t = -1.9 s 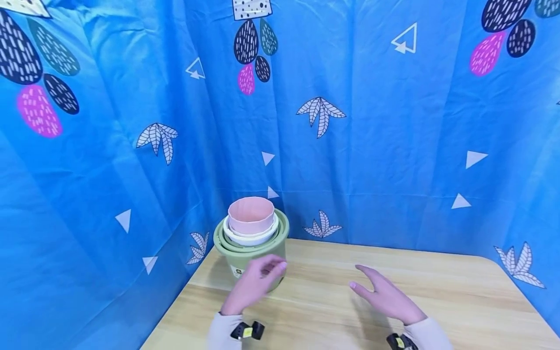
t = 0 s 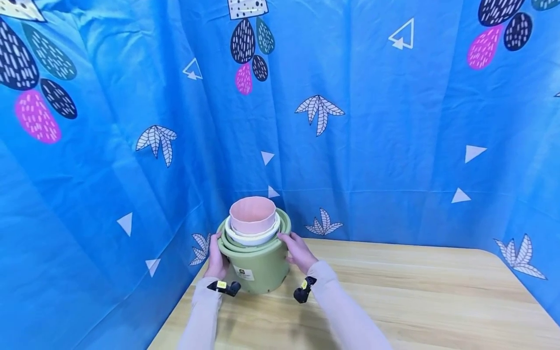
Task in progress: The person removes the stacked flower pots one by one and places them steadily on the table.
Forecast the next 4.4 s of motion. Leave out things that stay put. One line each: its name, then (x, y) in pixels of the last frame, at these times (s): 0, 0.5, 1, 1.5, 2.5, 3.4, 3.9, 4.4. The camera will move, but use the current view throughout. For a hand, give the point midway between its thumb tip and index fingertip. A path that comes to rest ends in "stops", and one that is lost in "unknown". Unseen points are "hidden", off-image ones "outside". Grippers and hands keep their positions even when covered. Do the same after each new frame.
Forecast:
stack of nested flower pots with green outer pot: (258, 263) (266, 263) (279, 260) (293, 259) (304, 262) (315, 263) stops
pink flower pot: (253, 216) (263, 214) (276, 212) (293, 211) (307, 214) (318, 213) stops
small white flower pot: (254, 235) (263, 233) (276, 232) (293, 231) (305, 234) (316, 234) stops
left hand: (223, 232) (233, 232) (246, 229) (263, 227) (271, 228) (281, 232) stops
right hand: (277, 232) (288, 232) (300, 230) (317, 230) (332, 234) (342, 237) (344, 238) (349, 237)

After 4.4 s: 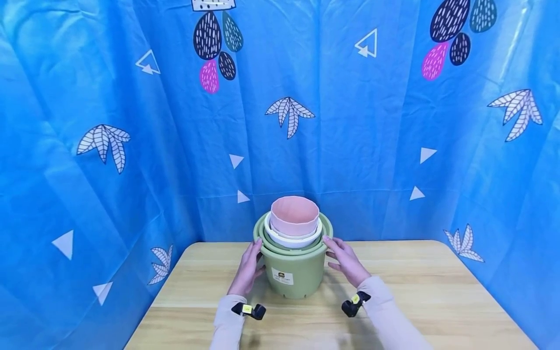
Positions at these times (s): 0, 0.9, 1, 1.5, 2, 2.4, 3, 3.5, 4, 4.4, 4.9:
right hand: (323, 239) (330, 211) (328, 211) (313, 213) (302, 216) (301, 217) (299, 220) (301, 226) (302, 222) stops

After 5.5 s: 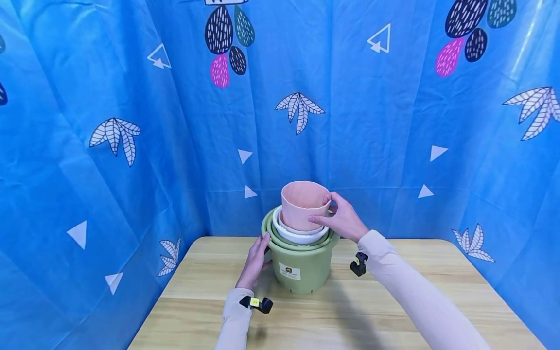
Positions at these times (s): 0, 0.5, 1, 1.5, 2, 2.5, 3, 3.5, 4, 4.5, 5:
pink flower pot: (305, 205) (308, 204) (308, 204) (309, 202) (314, 198) (326, 197) (337, 198) (346, 200) (352, 201) (361, 206) (370, 216)
right hand: (314, 213) (316, 211) (317, 209) (318, 206) (324, 201) (337, 200) (348, 202) (358, 204) (365, 206) (374, 210) (380, 221)

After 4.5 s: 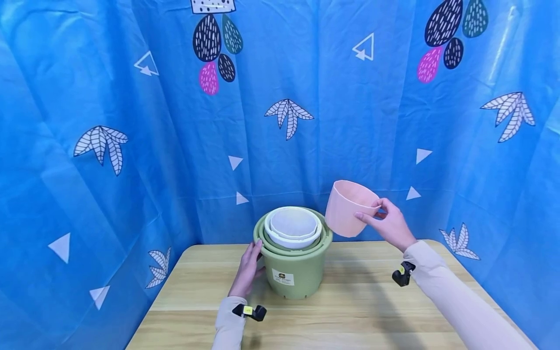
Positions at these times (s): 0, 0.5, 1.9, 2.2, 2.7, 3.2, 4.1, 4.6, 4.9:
pink flower pot: (351, 208) (359, 218) (369, 245) (369, 247) stops
right hand: (364, 212) (369, 223) (378, 250) (377, 252) (377, 257) (376, 259) (374, 257) (374, 252) (368, 252)

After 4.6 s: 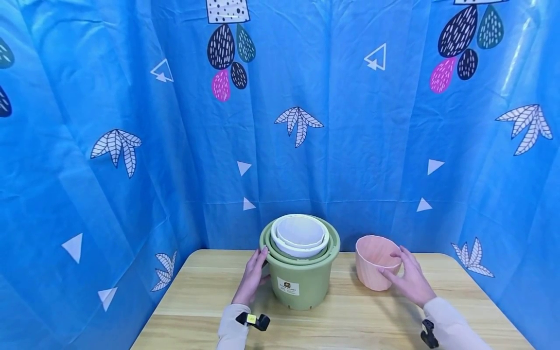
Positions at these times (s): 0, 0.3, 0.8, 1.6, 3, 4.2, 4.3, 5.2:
right hand: (382, 263) (376, 262) (364, 253) (324, 235) (303, 253) (307, 243) stops

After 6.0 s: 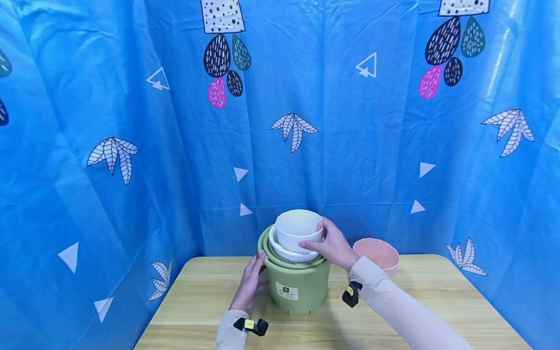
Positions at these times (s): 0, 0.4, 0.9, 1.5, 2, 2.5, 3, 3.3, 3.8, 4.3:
small white flower pot: (299, 231) (299, 230) (299, 229) (299, 228) (300, 228) (299, 229) (301, 227) (302, 225) (304, 224) (306, 223)
right hand: (306, 239) (307, 236) (307, 233) (307, 232) (308, 231) (308, 232) (310, 229) (312, 225) (315, 223) (317, 222)

